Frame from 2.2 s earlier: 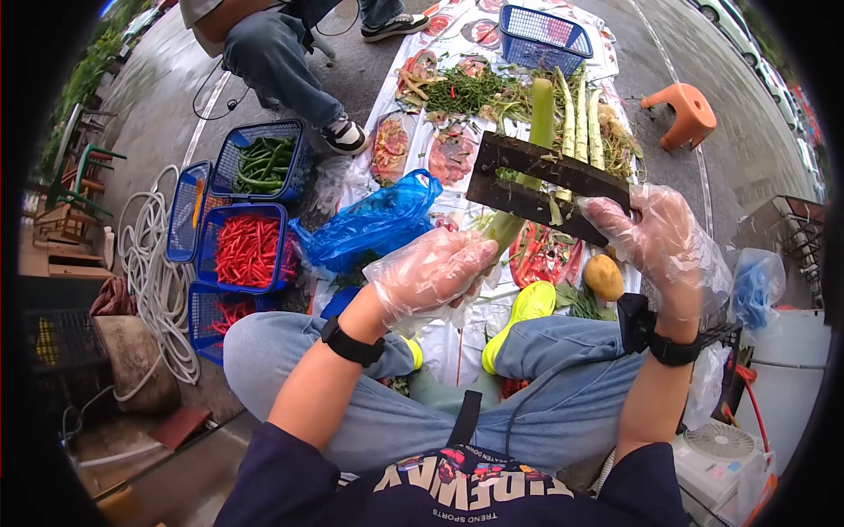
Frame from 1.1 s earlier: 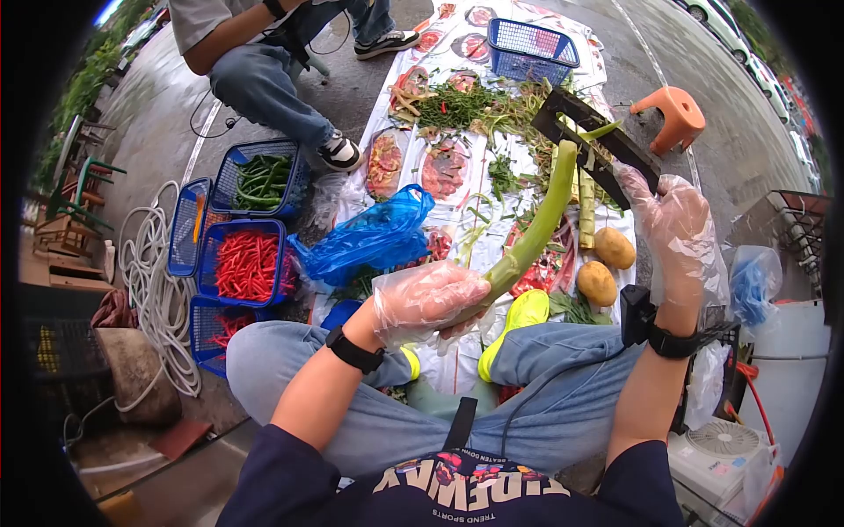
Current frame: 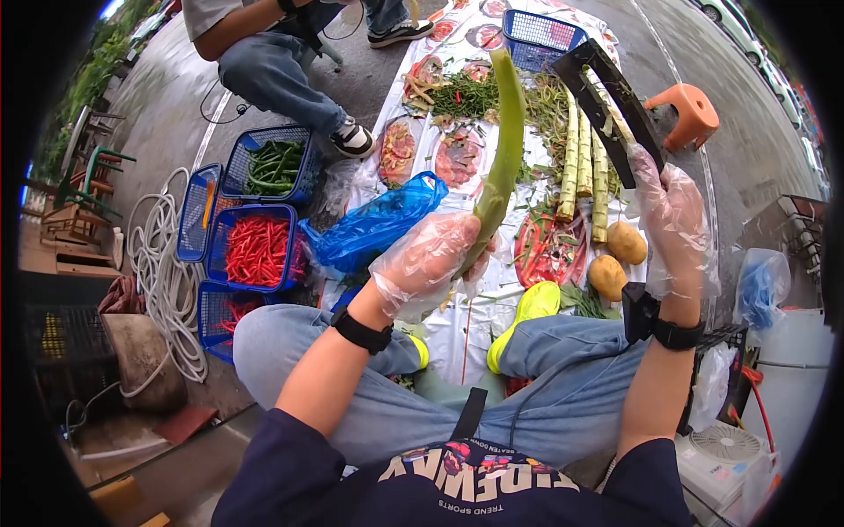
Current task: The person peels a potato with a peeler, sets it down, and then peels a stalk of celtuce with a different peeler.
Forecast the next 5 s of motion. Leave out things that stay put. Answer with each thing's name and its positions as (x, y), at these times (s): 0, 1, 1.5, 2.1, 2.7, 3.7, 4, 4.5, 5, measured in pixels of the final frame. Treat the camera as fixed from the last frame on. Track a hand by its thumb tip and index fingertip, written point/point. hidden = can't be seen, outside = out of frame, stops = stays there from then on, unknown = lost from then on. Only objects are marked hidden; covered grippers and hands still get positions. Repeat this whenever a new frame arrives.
peeled green celtuce stalk: (501, 178) (490, 204) (513, 240) (540, 254) (525, 256) (549, 266) (529, 232) (510, 220) (536, 283)
slotted peeling knife with wooden handle: (620, 125) (617, 143) (555, 201) (630, 127) (581, 203) (603, 134) (635, 119) (646, 114) (626, 137)
left hand: (476, 220)/(492, 254) (493, 298)/(476, 290) (484, 320)/(475, 300) (483, 333)/(477, 320) (481, 342)/(475, 321) (493, 352)/(478, 336) (518, 295)/(492, 290) (505, 332)/(487, 295) (505, 276)/(479, 307)
right hand: (643, 158)/(660, 184) (630, 176)/(631, 190) (592, 221)/(620, 205) (652, 158)/(661, 182) (611, 219)/(629, 209) (624, 165)/(632, 181) (657, 151)/(663, 183) (666, 167)/(640, 216) (658, 185)/(646, 221)

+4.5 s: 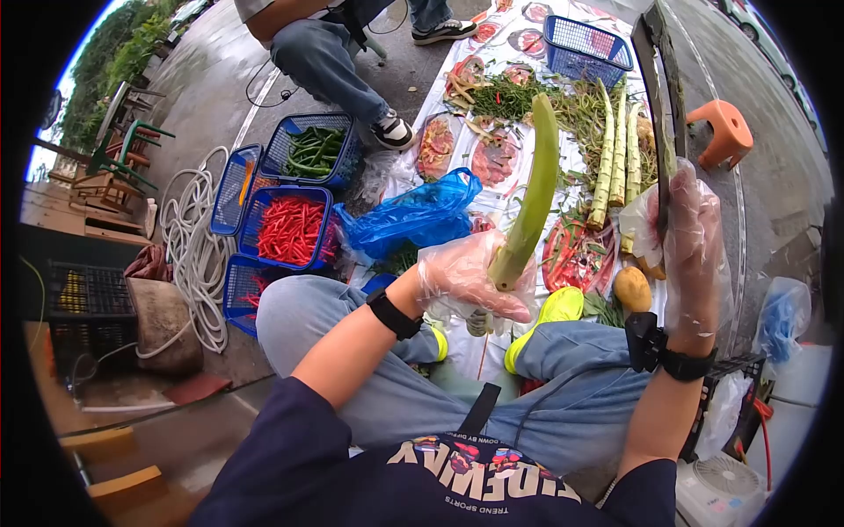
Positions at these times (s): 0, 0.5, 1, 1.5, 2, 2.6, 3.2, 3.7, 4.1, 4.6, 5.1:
peeled green celtuce stalk: (534, 211) (552, 270) (510, 201) (513, 203) (529, 229) (531, 211) (524, 227) stops
slotted peeling knife with wooden handle: (663, 112) (646, 136) (672, 121) (553, 196) (600, 152) (666, 144) (609, 192) (618, 200) (619, 202) (637, 193) (624, 189)
left hand: (520, 320)/(506, 282) (523, 259)/(497, 290) (500, 191)/(499, 223) (508, 219)/(511, 231) (502, 252)/(515, 225) (489, 229)/(506, 199) (499, 223)/(489, 229) (499, 234)/(488, 236) (503, 228)/(488, 232) (497, 234)/(486, 237) (494, 232)/(488, 236)
right hand: (681, 163)/(658, 213) (675, 182)/(665, 221) (678, 174)/(656, 200) (591, 218)/(630, 225) (627, 196)/(657, 198) (711, 180)/(693, 218) (673, 250)/(652, 209) (676, 256)/(656, 215) (668, 270)/(652, 227) (674, 252)/(661, 218) (673, 248)/(654, 211)

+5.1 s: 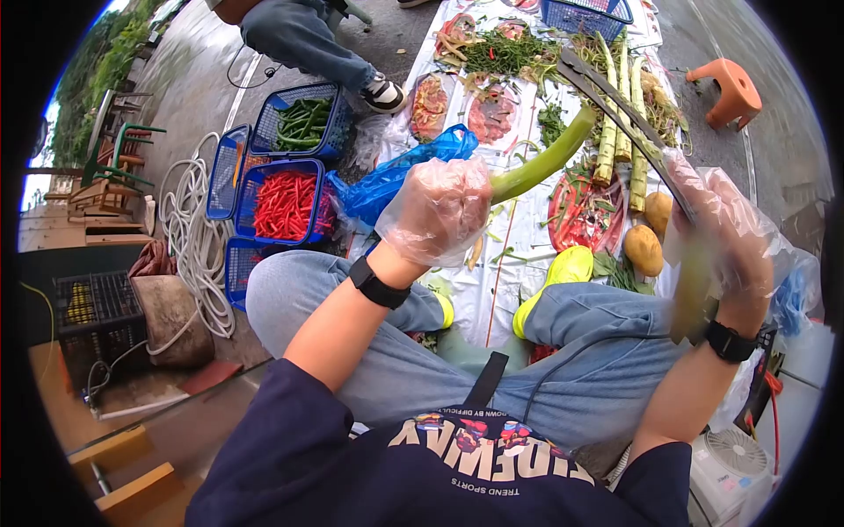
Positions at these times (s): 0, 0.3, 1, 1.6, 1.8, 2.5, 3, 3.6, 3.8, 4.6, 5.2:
peeled green celtuce stalk: (517, 180) (517, 191) (509, 173) (520, 203) (526, 222) (500, 166) (508, 162) (509, 160) (514, 156) (500, 134) (491, 102)
slotted peeling knife with wooden handle: (633, 134) (619, 152) (628, 144) (612, 151) (619, 161) (567, 130) (578, 118) (595, 101) (637, 74) (613, 101) (534, 140)
left hand: (486, 187)/(479, 191) (483, 197)/(481, 198) (476, 183)/(467, 182) (493, 200)/(486, 204) (497, 213)/(485, 213) (474, 172)/(470, 173) (479, 164)/(469, 178) (481, 169)/(469, 181) (473, 175)/(474, 159) (469, 162)/(468, 154) (468, 136)/(472, 128)
right hand: (692, 204)/(670, 159) (694, 223)/(669, 171) (676, 201)/(662, 137) (662, 193)/(644, 155) (658, 206)/(644, 174) (614, 162)/(656, 173) (620, 145)/(668, 170) (633, 134)/(671, 161) (662, 127)/(692, 154) (615, 145)/(627, 198) (534, 182)/(530, 187)

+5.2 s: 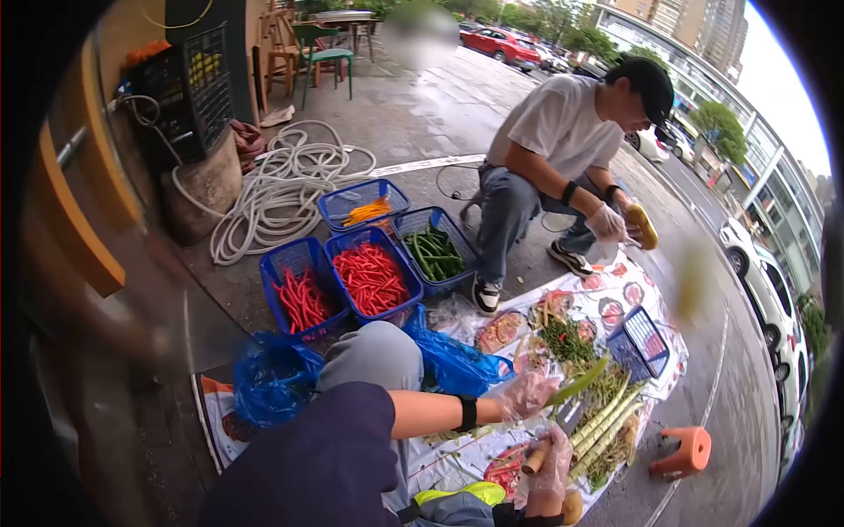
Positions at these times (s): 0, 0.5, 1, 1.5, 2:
peeled green celtuce stalk: (571, 389) (573, 386) (575, 384) (577, 381) (568, 419)
slotted peeling knife with wooden handle: (568, 416) (570, 421) (572, 425) (573, 430) (622, 411)

